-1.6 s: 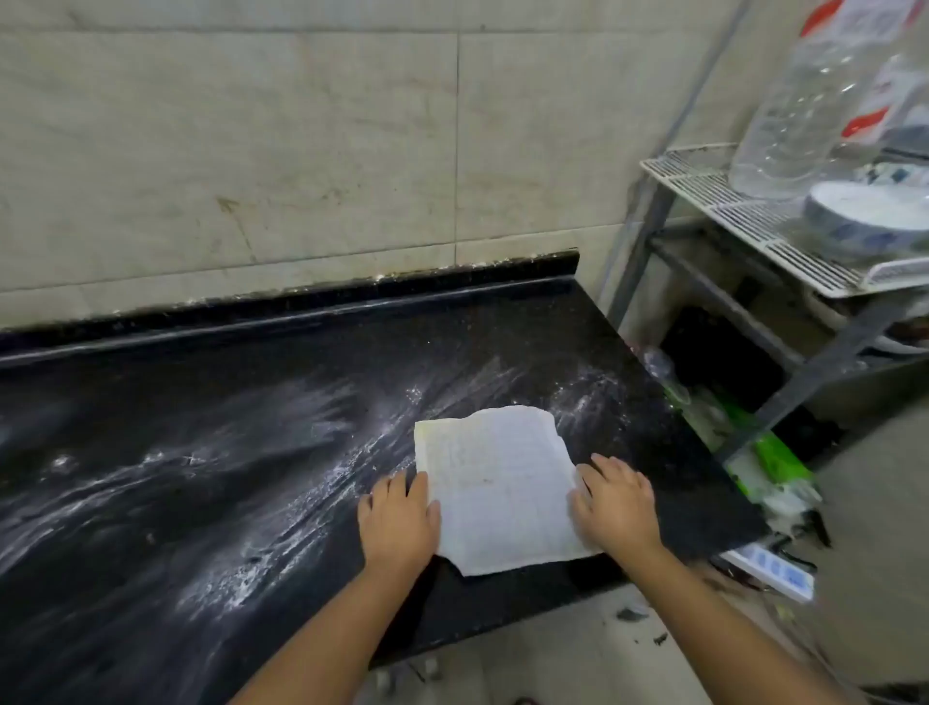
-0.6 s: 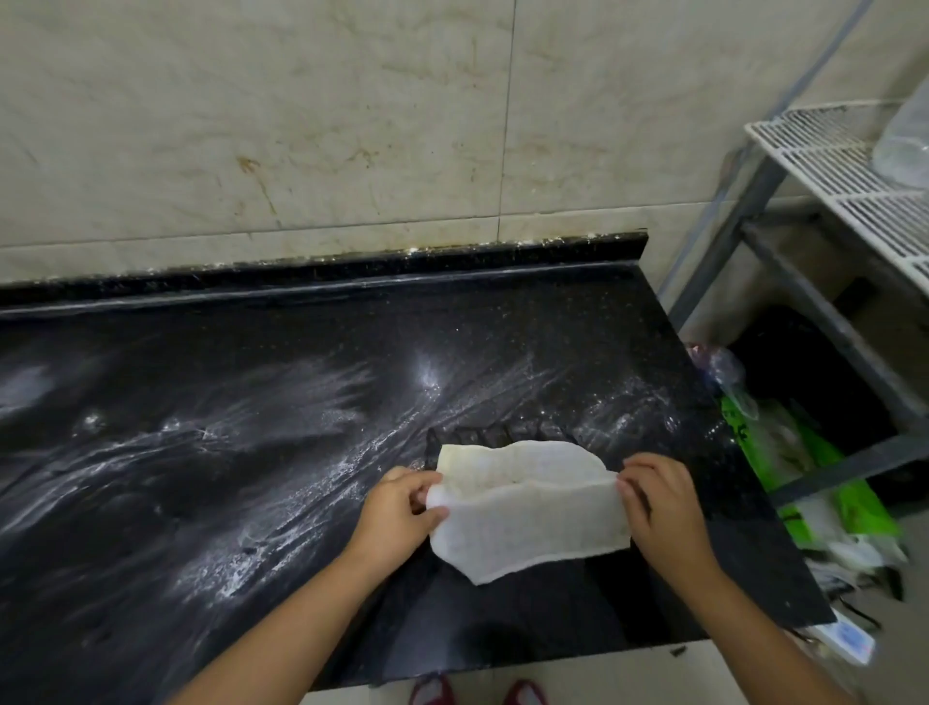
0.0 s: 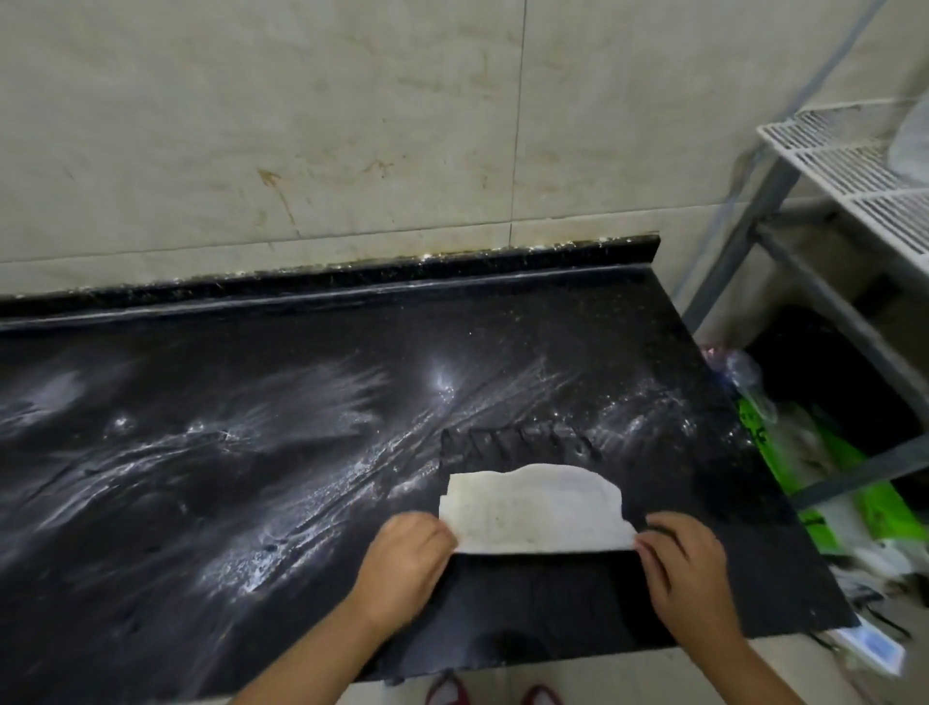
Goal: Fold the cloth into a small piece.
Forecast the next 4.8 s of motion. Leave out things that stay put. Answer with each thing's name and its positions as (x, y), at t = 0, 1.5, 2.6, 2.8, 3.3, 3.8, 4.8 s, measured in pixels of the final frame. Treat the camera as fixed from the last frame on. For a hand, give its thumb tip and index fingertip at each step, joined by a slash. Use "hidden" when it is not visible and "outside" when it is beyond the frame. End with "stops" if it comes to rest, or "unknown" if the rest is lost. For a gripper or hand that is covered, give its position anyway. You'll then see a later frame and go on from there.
white cloth: (534, 513) (581, 543) (605, 498) (590, 438) (573, 526) (606, 481) (607, 546)
left hand: (457, 529)/(452, 544) (534, 494)/(538, 501) (561, 466)/(575, 447) (532, 431)/(549, 411) (529, 494)/(535, 480) (557, 505)/(568, 491) (579, 504)/(593, 491)
right hand: (642, 530)/(637, 537) (605, 559)/(609, 567) (660, 494)/(657, 471) (650, 457)/(646, 438) (628, 495)/(619, 494) (656, 497)/(643, 493) (647, 564)/(636, 552)

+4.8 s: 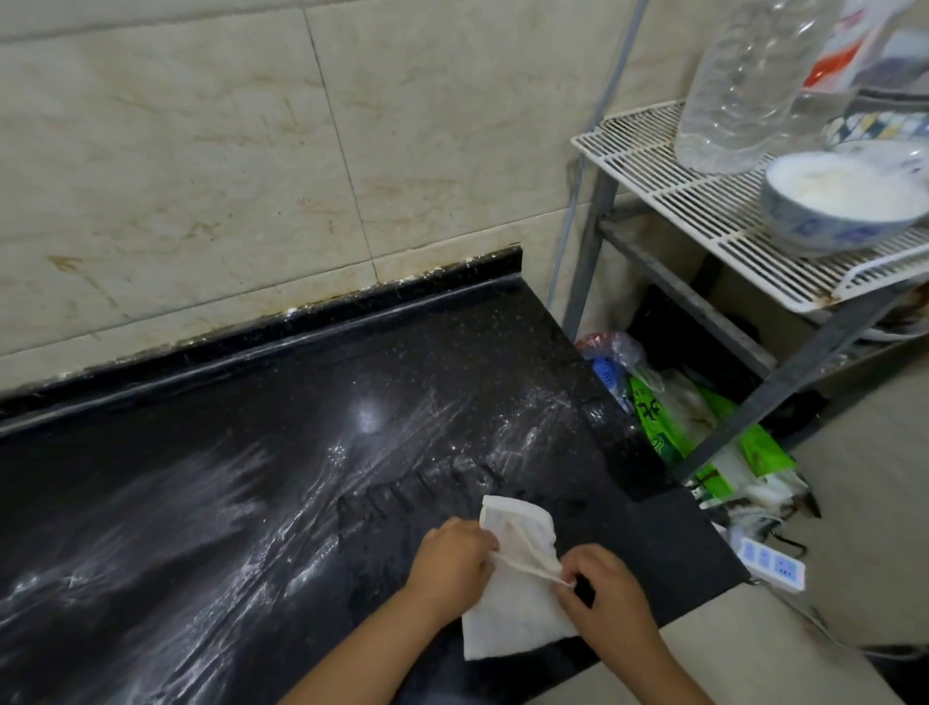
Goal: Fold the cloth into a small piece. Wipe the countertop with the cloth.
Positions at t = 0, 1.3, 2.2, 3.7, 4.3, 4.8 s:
white cloth: (517, 579) (430, 375) (432, 535) (426, 522) (432, 539) (420, 534)
left hand: (486, 541)/(499, 520) (386, 333)/(388, 321) (407, 559)/(400, 544) (383, 529)/(379, 512) (389, 571)/(382, 544) (358, 609)/(349, 584)
right hand: (553, 589)/(541, 580) (460, 304)/(463, 305) (470, 529)/(470, 526) (464, 515)/(468, 501) (484, 559)/(477, 544) (370, 556)/(381, 507)

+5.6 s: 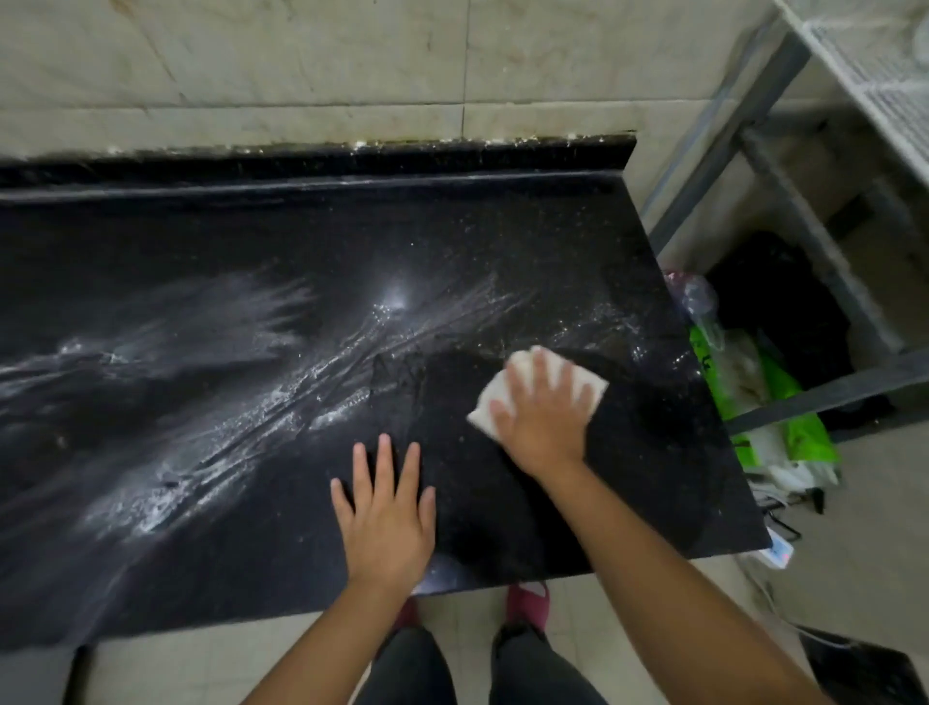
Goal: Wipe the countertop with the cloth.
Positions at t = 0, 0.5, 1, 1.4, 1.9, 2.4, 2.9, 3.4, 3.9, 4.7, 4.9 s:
white cloth: (539, 398) (625, 397) (676, 402) (672, 482) (557, 372) (618, 315) (681, 410) (681, 463) (531, 326) (564, 355) (634, 266)
left hand: (424, 471)/(411, 483) (448, 487)/(412, 445) (444, 486)/(408, 444) (451, 469)/(410, 430) (487, 412)/(447, 379) (488, 419)/(444, 378) (486, 419)/(443, 382) (481, 414)/(444, 379) (460, 364)/(433, 344) (486, 378)/(441, 355) (477, 386)/(441, 375)
right hand: (493, 396)/(511, 354) (589, 409)/(587, 364) (638, 407)/(642, 367) (632, 493)/(620, 434) (521, 384)/(516, 342) (575, 313)/(586, 281) (643, 408)/(633, 377) (644, 466)/(625, 431) (497, 336)/(497, 298) (538, 376)/(520, 350) (611, 275)/(595, 242)

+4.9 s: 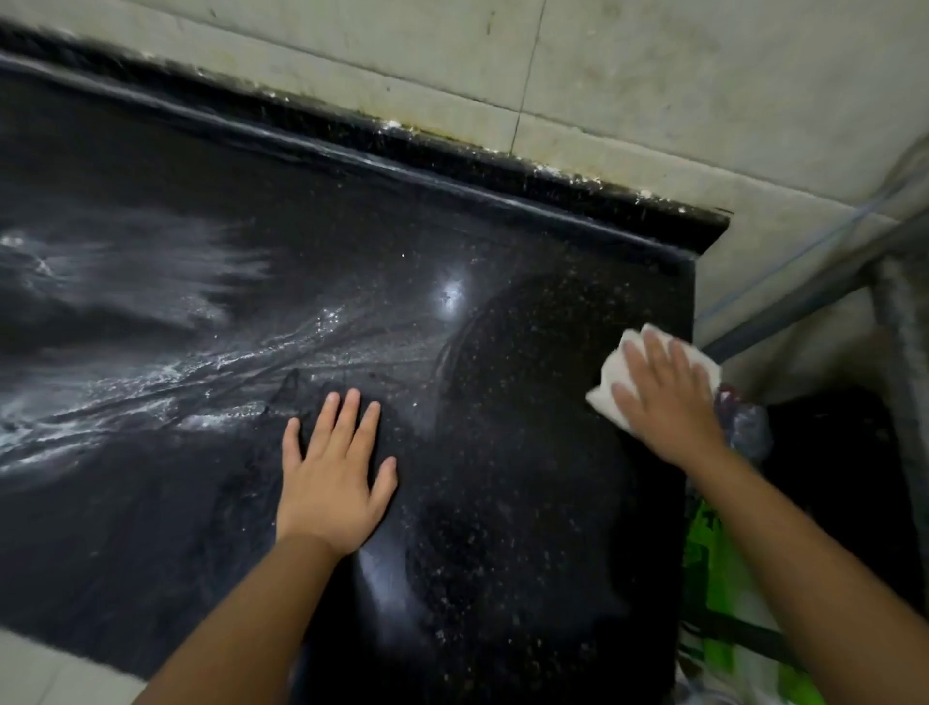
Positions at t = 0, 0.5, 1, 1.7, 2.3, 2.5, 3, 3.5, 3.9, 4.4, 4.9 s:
white cloth: (655, 384) (470, 370) (463, 328) (472, 341) (487, 440) (316, 424) (479, 651) (319, 692) (384, 522) (462, 603) (257, 345)
left hand: (388, 457)/(366, 421) (384, 455)/(364, 415) (386, 456)/(365, 421) (292, 500)/(291, 421) (84, 528)/(111, 444) (90, 525)/(119, 445) (117, 503)/(111, 446) (111, 510)/(105, 451) (109, 507)/(103, 448) (114, 506)/(106, 447) (101, 515)/(128, 453)
right hand: (615, 386)/(622, 332) (434, 390)/(426, 348) (423, 330)/(424, 284) (423, 340)/(435, 295) (432, 435)/(460, 386) (258, 439)/(304, 394) (424, 611)/(478, 562) (275, 672)/(303, 596) (319, 497)/(392, 444) (401, 582)/(450, 528) (195, 346)/(223, 306)

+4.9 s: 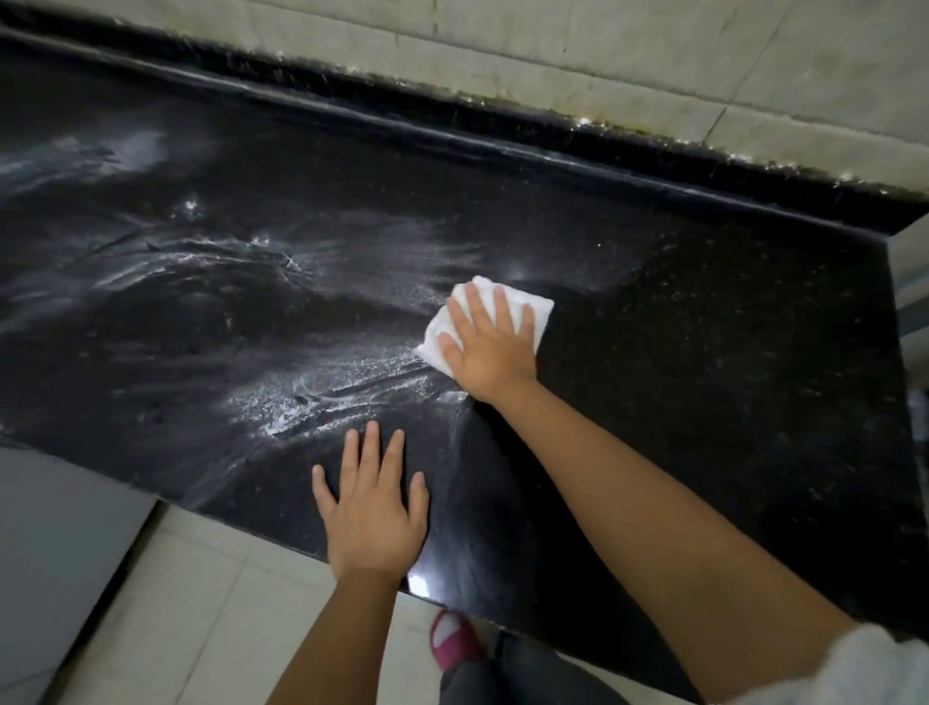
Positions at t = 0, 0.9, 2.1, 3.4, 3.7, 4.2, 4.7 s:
white cloth: (486, 330) (562, 474) (715, 242) (525, 368) (702, 428) (530, 613) (400, 468)
left hand: (420, 472)/(397, 424) (416, 468)/(397, 446) (426, 399)/(404, 401) (437, 413)/(405, 377) (437, 417)/(407, 371) (360, 432)/(359, 383) (171, 429)/(173, 385)
right hand: (441, 331)/(450, 295) (528, 503)/(510, 458) (675, 225)/(697, 206) (497, 395)/(488, 369) (653, 422)/(657, 382) (492, 603)/(499, 531) (346, 447)/(386, 452)

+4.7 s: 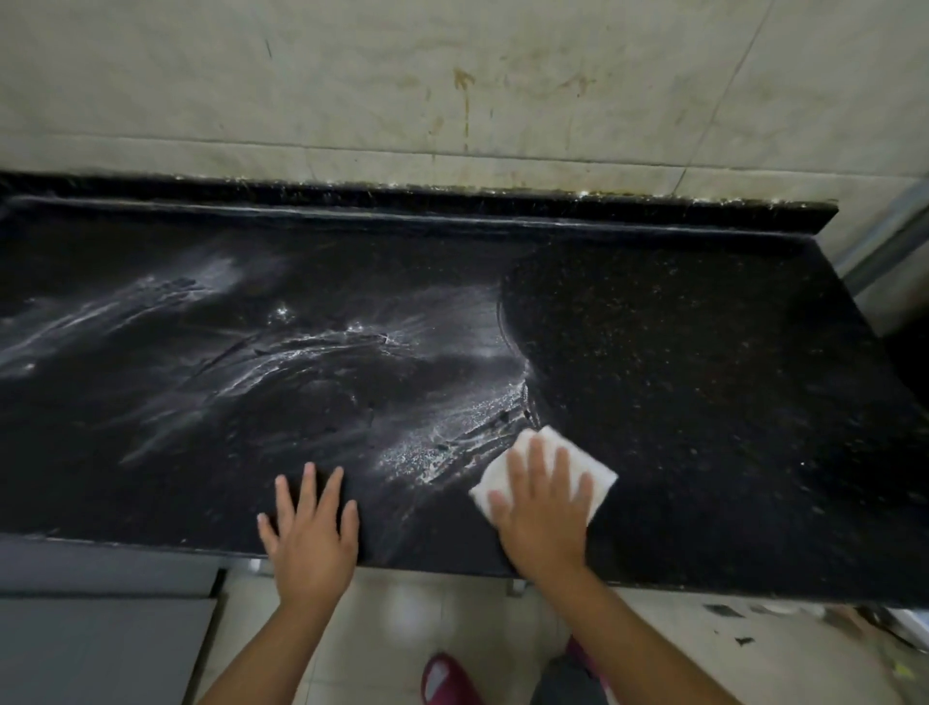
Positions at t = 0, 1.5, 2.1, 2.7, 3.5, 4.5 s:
white cloth: (543, 483) (484, 413) (504, 385) (611, 421) (634, 416) (627, 402)
left hand: (347, 495)/(332, 459) (354, 498)/(341, 481) (352, 496)/(341, 476) (349, 490)/(337, 458) (354, 501)/(343, 487) (351, 514)/(347, 508)
right hand: (504, 472)/(515, 479) (438, 421)/(454, 387) (463, 395)/(475, 363) (570, 418)/(583, 388) (597, 414)/(608, 385) (592, 395)/(601, 367)

